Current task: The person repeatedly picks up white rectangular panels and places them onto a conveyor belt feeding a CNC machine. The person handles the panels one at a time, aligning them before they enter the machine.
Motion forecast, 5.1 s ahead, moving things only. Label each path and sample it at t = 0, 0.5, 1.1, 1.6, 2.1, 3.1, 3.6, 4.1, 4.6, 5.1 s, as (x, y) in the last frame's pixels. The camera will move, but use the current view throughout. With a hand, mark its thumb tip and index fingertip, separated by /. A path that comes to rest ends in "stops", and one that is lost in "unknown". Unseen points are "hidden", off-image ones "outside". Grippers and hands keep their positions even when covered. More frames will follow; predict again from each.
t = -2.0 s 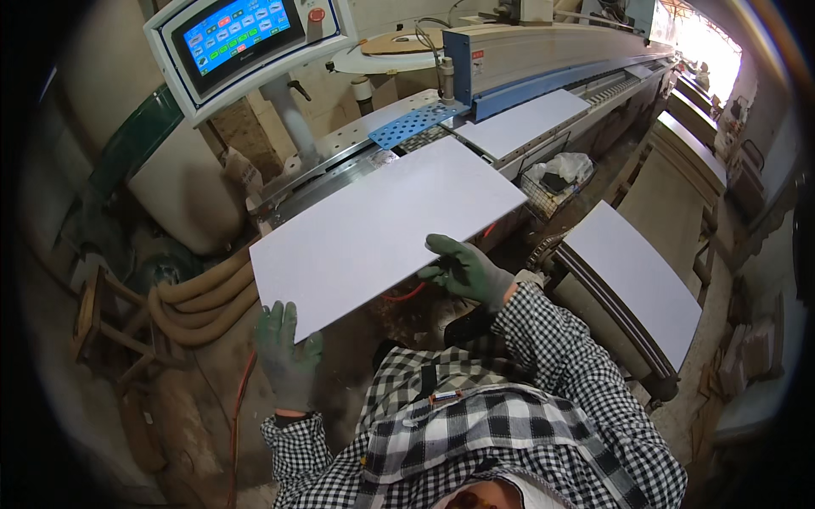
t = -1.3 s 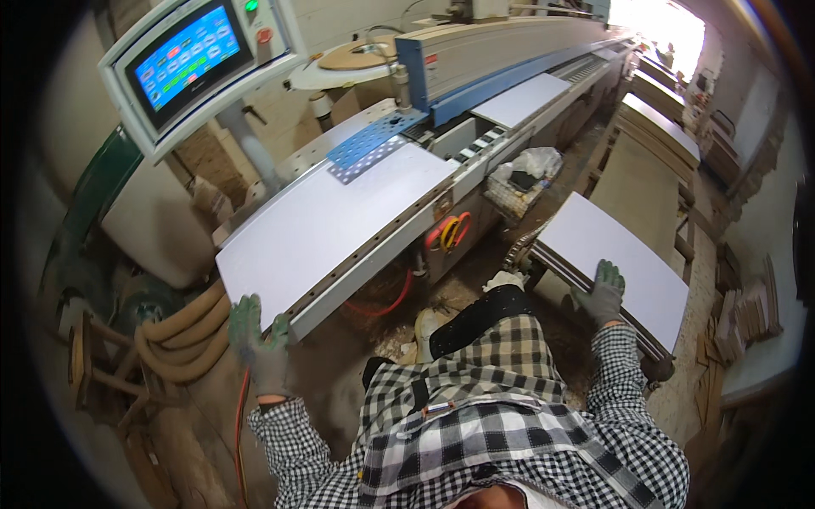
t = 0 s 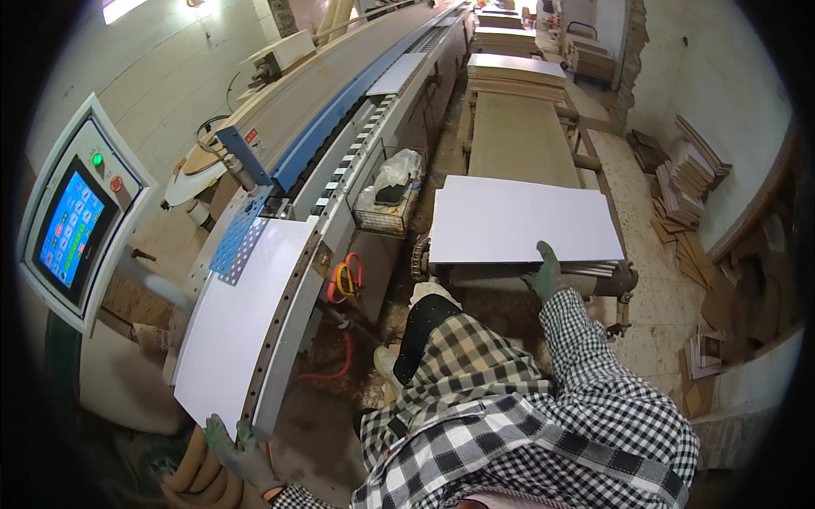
white rectangular panel: (239, 318) (225, 338) (165, 367) (186, 337) (249, 127) stops
white rectangular panel: (526, 224) (522, 218) (520, 218) (519, 216) (518, 223) (220, 382) (202, 360) stops
left hand: (238, 428)/(214, 420) (237, 436)/(216, 425) (243, 432)/(218, 419) (257, 383)/(229, 374) (266, 370)/(236, 354) (281, 454)/(240, 443) (254, 423)/(216, 413) stops
right hand: (539, 245)/(534, 243) (539, 239)/(537, 243) (550, 242)/(543, 251) (568, 238)/(557, 245) (581, 253)/(574, 251) (321, 307)/(307, 315) (488, 240)/(500, 210) (512, 269)/(519, 243) (561, 243)/(553, 244) (558, 243)/(556, 242)

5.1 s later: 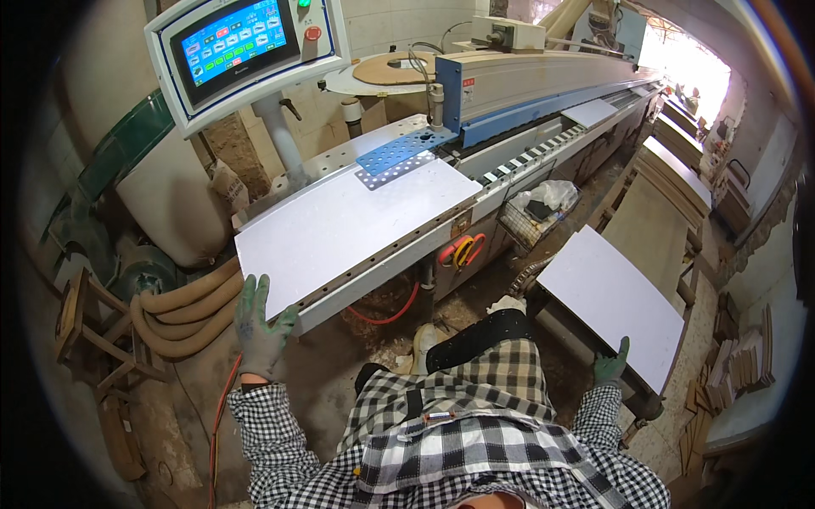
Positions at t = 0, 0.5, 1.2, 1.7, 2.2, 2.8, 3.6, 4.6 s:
white rectangular panel: (350, 232) (349, 232) (366, 225) (414, 199) (598, 109) stops
white rectangular panel: (611, 303) (613, 304) (613, 304) (614, 303) (585, 289) (373, 270) (341, 236) (345, 234)
left hand: (287, 310)/(263, 279) (273, 317)/(255, 291) (284, 308)/(268, 281) (343, 275)/(325, 243) (376, 306)/(349, 256) (314, 365)/(283, 329) (286, 312)/(262, 280) (286, 311)/(262, 281)
right hand: (627, 342)/(623, 341) (628, 345)/(625, 339) (631, 346)/(617, 345) (637, 349)/(627, 345) (635, 345)/(626, 332) (449, 292)/(444, 254) (587, 324)/(616, 303) (625, 337)/(619, 339)

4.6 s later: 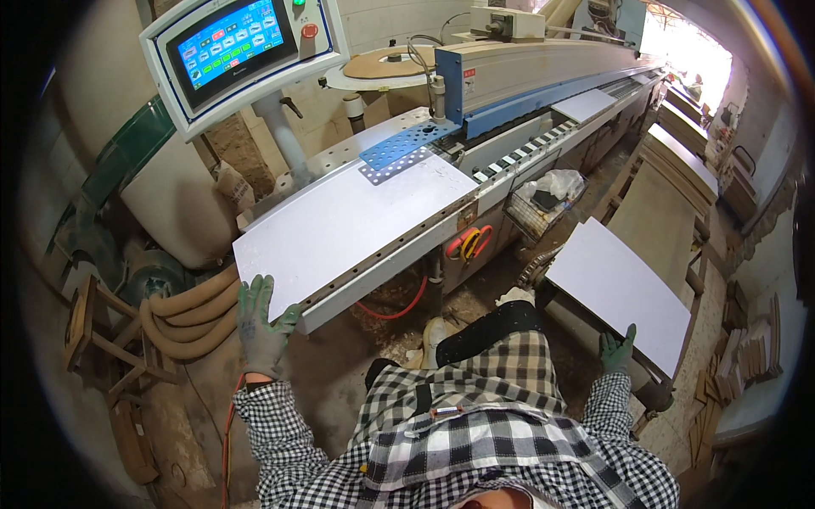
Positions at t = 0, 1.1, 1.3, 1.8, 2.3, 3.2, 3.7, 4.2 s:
white rectangular panel: (348, 230) (352, 227) (363, 222) (404, 202) (619, 94) stops
white rectangular panel: (620, 290) (621, 291) (620, 290) (620, 293) (594, 292) (345, 250) (346, 234) (354, 228)
white rectangular panel: hidden hidden hidden hidden (596, 231) (596, 231) (624, 285) (617, 296)
left hand: (293, 309)/(269, 280) (280, 316)/(258, 287) (288, 309)/(267, 279) (344, 273)/(315, 243) (369, 295)/(337, 248) (301, 342)/(268, 313) (293, 308)/(268, 281) (293, 312)/(266, 284)
right hand: (634, 327)/(628, 330) (635, 327)/(623, 337) (635, 326)/(621, 339) (635, 337)/(628, 334) (632, 342)/(623, 333) (432, 263)/(410, 265) (593, 297)/(618, 283) (586, 325)/(592, 317)

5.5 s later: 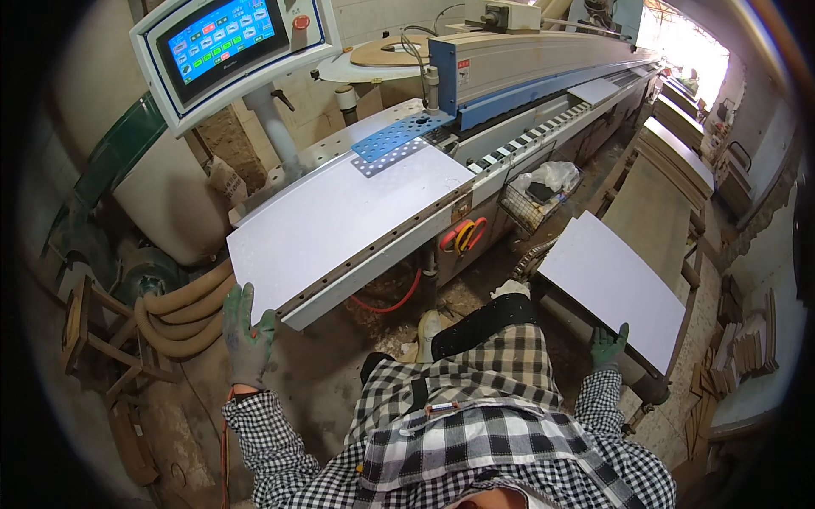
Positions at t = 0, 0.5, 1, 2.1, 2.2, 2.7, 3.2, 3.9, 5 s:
white rectangular panel: (344, 225) (348, 221) (372, 207) (485, 145) stops
white rectangular panel: (613, 286) (614, 287) (614, 286) (520, 254) (474, 250) (346, 244) (339, 226) stops
white rectangular panel: hidden hidden hidden (649, 316) (649, 316) (649, 316) (620, 282) (611, 289) (611, 290)
left hand: (270, 315)/(250, 287) (274, 312)/(252, 284) (304, 289)/(279, 262) (394, 338)/(361, 276) (392, 352)/(358, 294) (294, 334)/(267, 309) (287, 305)/(262, 281) (287, 305)/(262, 281) (264, 319)/(246, 292)
right hand: (627, 324)/(619, 325) (627, 325)/(619, 330) (627, 326)/(622, 327) (556, 324)/(561, 299) (519, 315)/(522, 286) (417, 253)/(393, 254) (585, 288)/(610, 275) (604, 326)/(595, 325) (627, 329)/(615, 335)

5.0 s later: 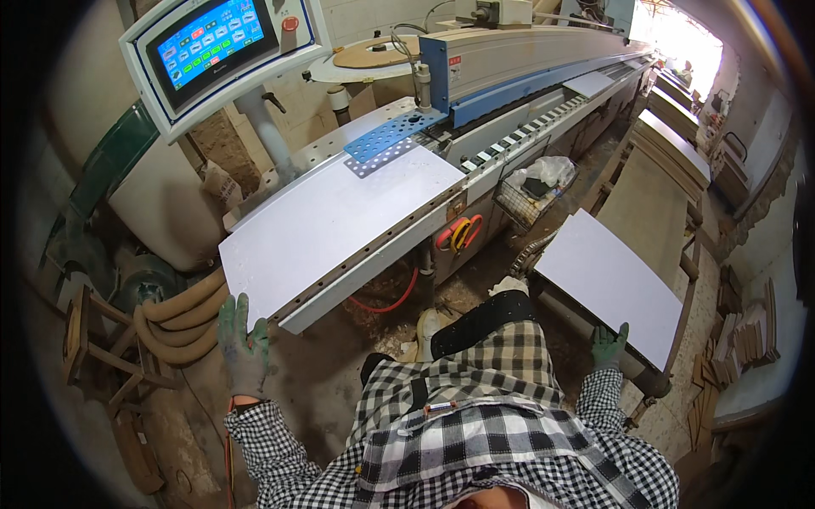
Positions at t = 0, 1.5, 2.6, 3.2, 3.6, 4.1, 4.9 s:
white rectangular panel: (334, 229) (591, 76) stops
white rectangular panel: (610, 284) (615, 281) (325, 245) (321, 225) (324, 224) (330, 223) (332, 225)
left hand: (262, 323)/(243, 297) (327, 275)/(303, 241) (290, 334)/(262, 310) (279, 316)/(255, 293) (277, 316)/(254, 294) (278, 315)/(254, 292) (262, 327)/(240, 301)
right hand: (627, 323)/(615, 329) (639, 331)/(637, 323) (411, 243)/(388, 244) (582, 296)/(610, 283) (572, 316)/(590, 304) (623, 325)/(614, 328) (621, 329)/(605, 328)

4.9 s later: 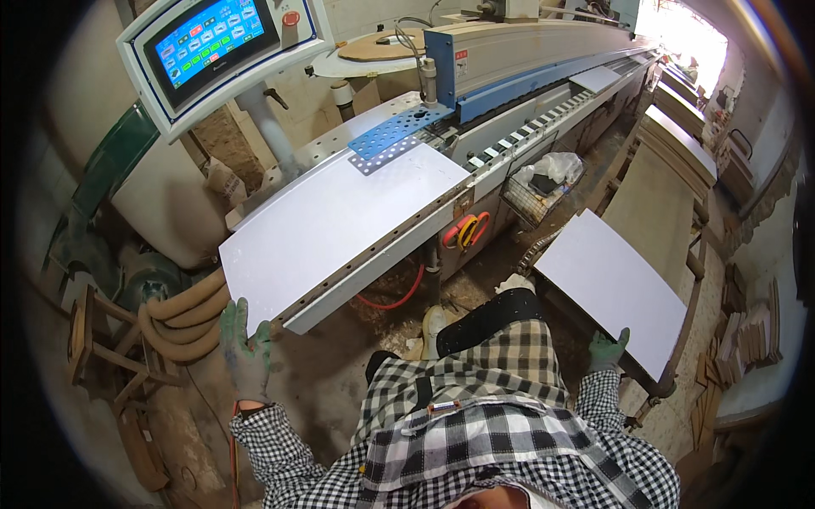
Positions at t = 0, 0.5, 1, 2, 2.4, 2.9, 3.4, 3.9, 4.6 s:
white rectangular panel: (336, 227) (343, 220) (375, 202) (519, 121) stops
white rectangular panel: (613, 288) (612, 287) (614, 288) (561, 236) (391, 252) (328, 236) (332, 228) stops
left hand: (266, 327)/(244, 300) (270, 324)/(247, 298) (311, 292)/(281, 266) (392, 326)/(354, 269) (350, 357)/(315, 317) (291, 315)/(262, 289) (287, 310)/(263, 283) unknown
right hand: (627, 328)/(611, 327) (627, 327)/(607, 333) (627, 328)/(612, 327) (596, 313)/(600, 291) (463, 296)/(448, 260) (504, 240)/(484, 236) (584, 309)/(613, 290) (599, 326)/(591, 323) (623, 322)/(616, 320)

